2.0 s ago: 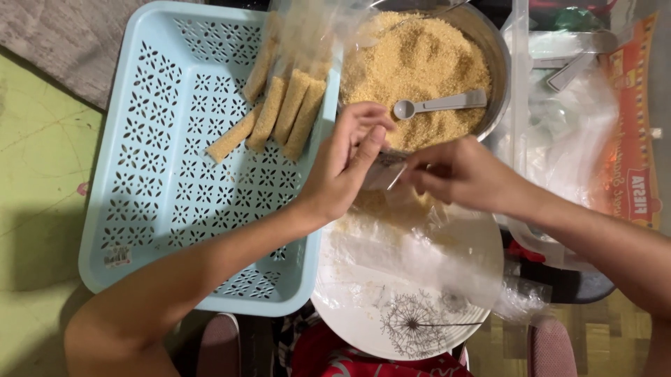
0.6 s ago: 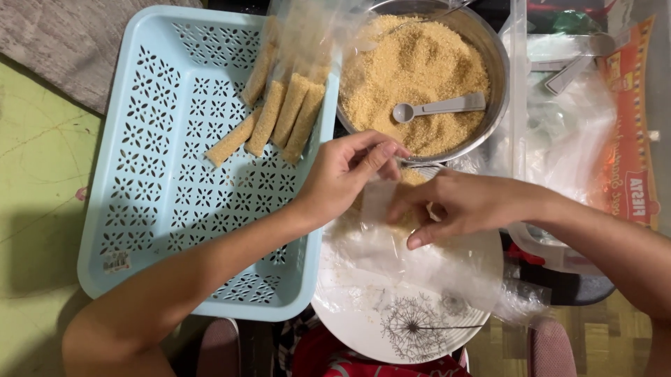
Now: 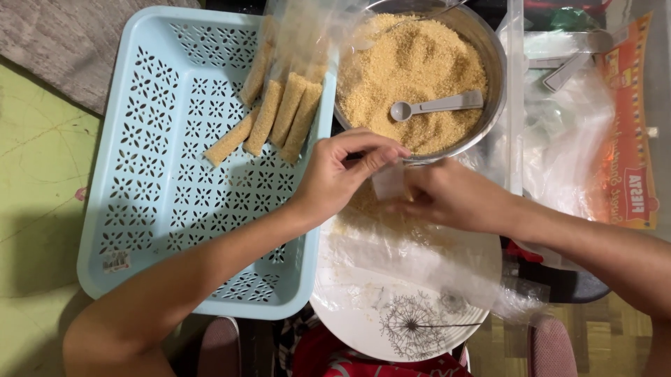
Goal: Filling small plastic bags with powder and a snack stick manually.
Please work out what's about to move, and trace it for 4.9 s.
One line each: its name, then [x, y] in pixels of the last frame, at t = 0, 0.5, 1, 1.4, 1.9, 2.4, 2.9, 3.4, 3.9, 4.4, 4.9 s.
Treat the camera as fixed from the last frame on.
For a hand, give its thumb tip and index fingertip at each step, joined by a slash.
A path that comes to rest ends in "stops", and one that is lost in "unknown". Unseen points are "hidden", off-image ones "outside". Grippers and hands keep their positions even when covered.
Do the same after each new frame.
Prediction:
gray measuring spoon: [434, 106] [434, 106] [434, 106] [434, 106] [434, 106] [433, 103] [428, 76] [420, 85] [419, 93] [410, 60] [414, 100]
small narrow clear plastic bag: [389, 181] [396, 199] [389, 191] [393, 179] [392, 176] [397, 178] [397, 179] [402, 182] stops
left hand: [395, 147]/[407, 149] [402, 149]/[412, 154] [412, 175]/[399, 138] [401, 175]/[403, 148] [408, 183]/[406, 162] [405, 189]/[410, 174] [410, 188]/[411, 174] [407, 188]/[407, 175] [407, 189]/[407, 176] [407, 197]/[406, 182] [407, 197]/[407, 182]
right hand: [392, 216]/[416, 205] [415, 270]/[420, 282] [400, 181]/[400, 169] [407, 167]/[410, 124] [399, 170]/[403, 167] [448, 103]/[451, 84] [447, 80]/[447, 72] [448, 81]/[432, 86] [441, 89]/[429, 90] [454, 53]/[412, 49] [461, 77]/[413, 93]

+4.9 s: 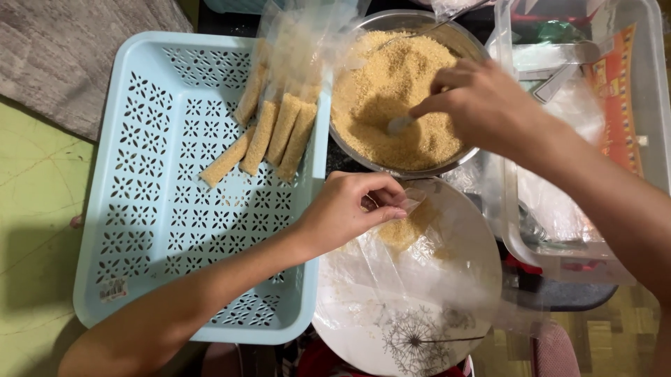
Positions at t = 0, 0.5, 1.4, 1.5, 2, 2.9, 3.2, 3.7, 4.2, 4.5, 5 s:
gray measuring spoon: [409, 118] [433, 128] [438, 130] [451, 129] [458, 156] [453, 155] [447, 160] [439, 146] [426, 108] [427, 134] [445, 136]
small narrow clear plastic bag: [402, 207] [404, 204] [401, 199] [401, 199] [401, 196] [403, 193] [401, 193] [397, 198] [402, 199] stops
left hand: [407, 219]/[406, 204] [407, 216]/[408, 201] [406, 212]/[404, 197] [406, 213]/[405, 196] [405, 209]/[405, 191] [407, 208]/[408, 188] [407, 207]/[408, 188] [405, 207]/[408, 187] [409, 214]/[410, 199] stops
right hand: [455, 96]/[408, 112] [469, 124]/[440, 119] [450, 140]/[438, 124] [463, 140]/[452, 120] [470, 163]/[454, 146] [466, 147]/[456, 150] [470, 145]/[461, 152] [461, 135]/[462, 143] [447, 108]/[435, 96] [426, 138]/[423, 134] [450, 142]/[442, 129]

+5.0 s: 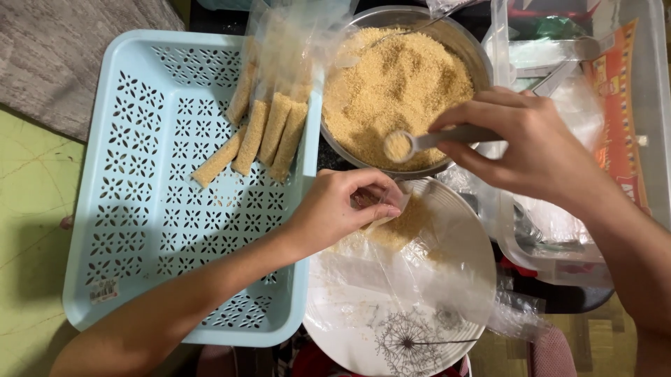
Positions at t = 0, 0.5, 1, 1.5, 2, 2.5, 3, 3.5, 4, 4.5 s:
gray measuring spoon: [436, 138] [442, 162] [435, 166] [429, 132] [433, 135] [435, 120] [424, 138] [443, 147] [438, 160] [430, 166]
right hand: [441, 145]/[433, 131] [453, 165]/[444, 154] [451, 154]/[444, 157] [449, 128]/[431, 118] [439, 138]/[423, 129] [446, 123]/[433, 110] [427, 148]/[415, 132] [452, 155]/[438, 141] [458, 148]/[438, 153] [461, 147]/[436, 156]

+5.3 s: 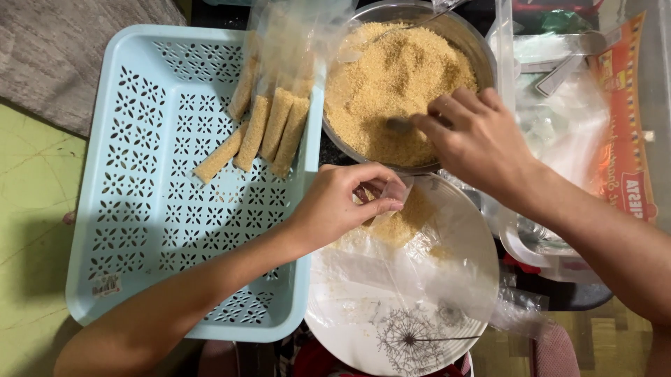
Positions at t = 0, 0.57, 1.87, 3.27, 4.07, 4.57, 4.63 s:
gray measuring spoon: [411, 124] [428, 133] [431, 162] [444, 134] [432, 160] [430, 153] [429, 137]
right hand: [431, 128]/[417, 118] [435, 140]/[422, 126] [456, 144]/[433, 156] [452, 136]/[441, 127] [441, 149]/[436, 149] [449, 146]/[443, 143] [447, 138]/[437, 131]

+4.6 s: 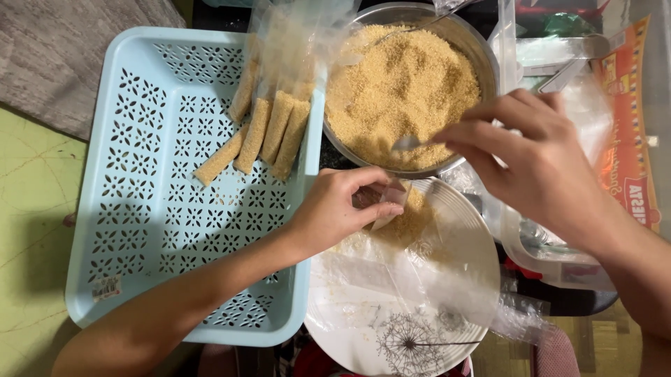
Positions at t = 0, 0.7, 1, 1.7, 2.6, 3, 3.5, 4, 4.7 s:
gray measuring spoon: [430, 142] [426, 135] [445, 144] [431, 168] [415, 149] [434, 135] [435, 164] [425, 170] [413, 147]
right hand: [448, 144]/[438, 137] [428, 148]/[422, 130] [448, 151]/[436, 137] [441, 163]/[435, 158] [415, 157]/[411, 145] [435, 143]/[425, 129] [446, 165]/[434, 155] [449, 154]/[434, 166] [416, 150]/[408, 146]

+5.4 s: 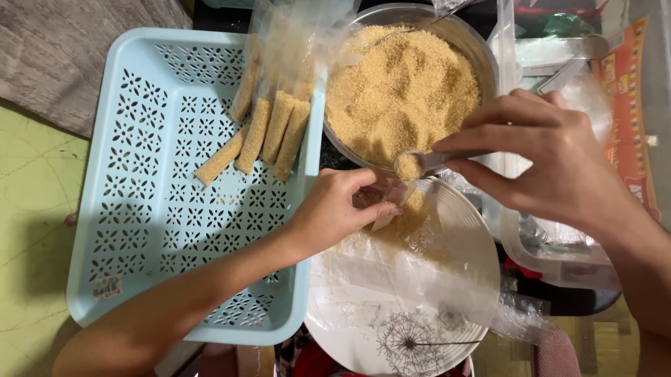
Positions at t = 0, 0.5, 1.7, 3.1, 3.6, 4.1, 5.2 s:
gray measuring spoon: [445, 157] [431, 167] [413, 128] [433, 166] [432, 143] [404, 147] [441, 163]
left hand: [400, 213]/[374, 207] [400, 213]/[403, 188] [399, 211]/[403, 188] [398, 213]/[395, 195] [395, 212]/[400, 185] [403, 211]/[404, 187] [395, 215]/[397, 183]
right hand: [452, 164]/[438, 147] [443, 155]/[437, 158] [424, 136]/[417, 131] [445, 152]/[436, 155] [453, 139]/[445, 137] [414, 154]/[407, 147] [453, 162]/[437, 154]

